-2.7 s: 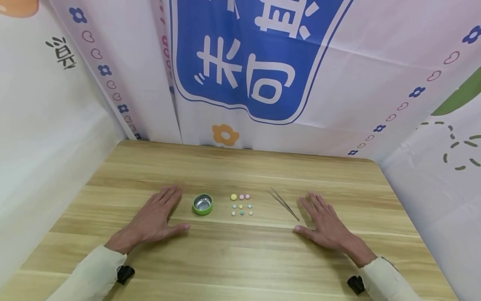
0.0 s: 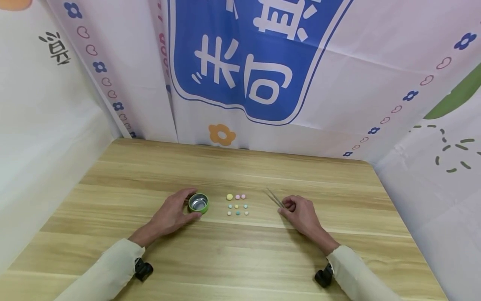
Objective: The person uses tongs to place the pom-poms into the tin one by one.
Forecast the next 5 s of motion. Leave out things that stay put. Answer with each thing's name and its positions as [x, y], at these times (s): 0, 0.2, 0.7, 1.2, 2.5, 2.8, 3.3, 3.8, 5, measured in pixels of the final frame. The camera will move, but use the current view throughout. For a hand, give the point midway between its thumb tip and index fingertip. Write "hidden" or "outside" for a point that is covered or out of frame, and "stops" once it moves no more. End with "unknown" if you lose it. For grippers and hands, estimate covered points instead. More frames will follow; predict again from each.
metal tweezers: [279, 202] [278, 201] [277, 202] [272, 203] [259, 200] [256, 199] [251, 198] [249, 198] [242, 197]
right hand: [273, 207] [273, 207] [273, 206] [269, 206] [254, 202] [252, 201] [246, 200] [245, 200] [239, 199]

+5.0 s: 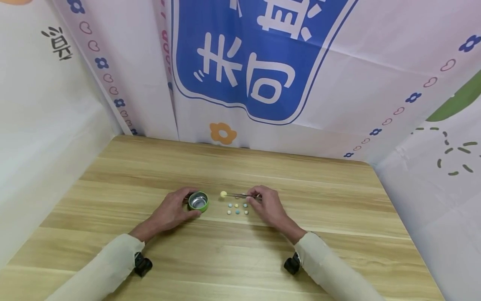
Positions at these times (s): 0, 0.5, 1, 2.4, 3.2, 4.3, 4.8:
metal tweezers: [243, 196] [224, 199] [221, 201] [244, 197] [255, 196] [253, 196] [244, 195]
large yellow pom-pom: [223, 194] [205, 198] [201, 201] stops
pink pom-pom: [237, 196] [237, 196] [237, 196] [237, 196] [237, 196] [235, 196] [225, 195]
right hand: [239, 198] [223, 201] [218, 203] [240, 199] [250, 198] [249, 198] [239, 196]

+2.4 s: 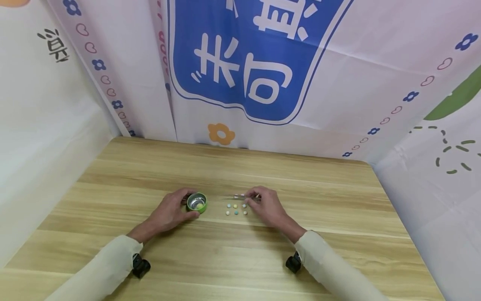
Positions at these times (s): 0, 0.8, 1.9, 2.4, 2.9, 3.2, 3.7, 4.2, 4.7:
metal tweezers: [243, 197] [253, 196] [251, 196] [242, 195] [227, 198] [223, 199] stops
pink pom-pom: [236, 196] [236, 196] [234, 196] [223, 195] [208, 198] [204, 199] stops
right hand: [238, 199] [249, 199] [247, 198] [238, 197] [224, 200] [220, 201] stops

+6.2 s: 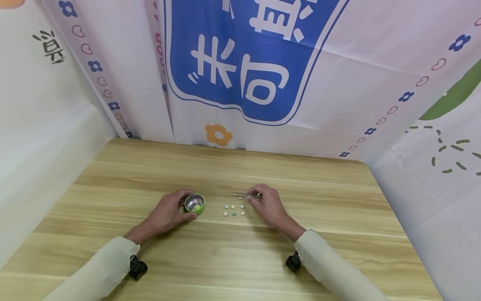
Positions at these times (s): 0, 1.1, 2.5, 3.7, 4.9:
metal tweezers: [247, 194] [257, 196] [250, 196] [220, 199] [218, 202]
pink pom-pom: [240, 197] [240, 197] [233, 195] [202, 199] [200, 202]
right hand: [240, 197] [252, 197] [245, 199] [216, 201] [216, 203]

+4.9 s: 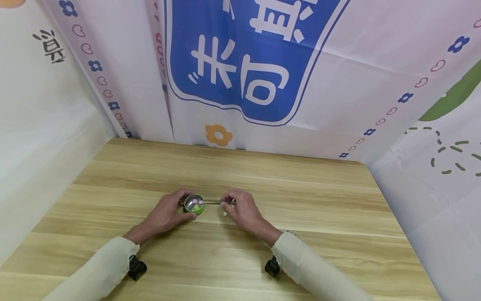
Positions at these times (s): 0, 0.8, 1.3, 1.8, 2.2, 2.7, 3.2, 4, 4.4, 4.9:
metal tweezers: [218, 202] [225, 201] [231, 202] [241, 203] [243, 205] [243, 207] [241, 204] [226, 202] [219, 202] [217, 203]
small light blue pom-pom: [226, 206] [226, 206] [226, 206] [226, 206] [226, 206] [226, 208] [223, 206] [207, 200] [200, 201] [199, 204]
right hand: [215, 203] [222, 202] [228, 203] [237, 204] [240, 206] [240, 207] [238, 205] [223, 203] [216, 204] [215, 205]

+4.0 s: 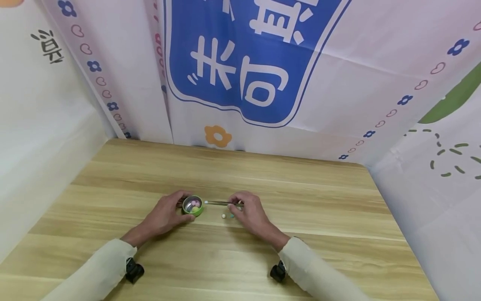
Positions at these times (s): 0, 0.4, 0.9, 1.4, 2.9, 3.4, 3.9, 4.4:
metal tweezers: [225, 203] [218, 204] [216, 205] [216, 205] [231, 204] [239, 206] [245, 207] [247, 209]
small light blue pom-pom: [206, 201] [199, 203] [198, 205] [198, 205] [190, 210] [190, 210] [190, 210] hidden
right hand: [221, 205] [214, 205] [214, 207] [214, 207] [227, 206] [235, 208] [240, 210] [243, 211]

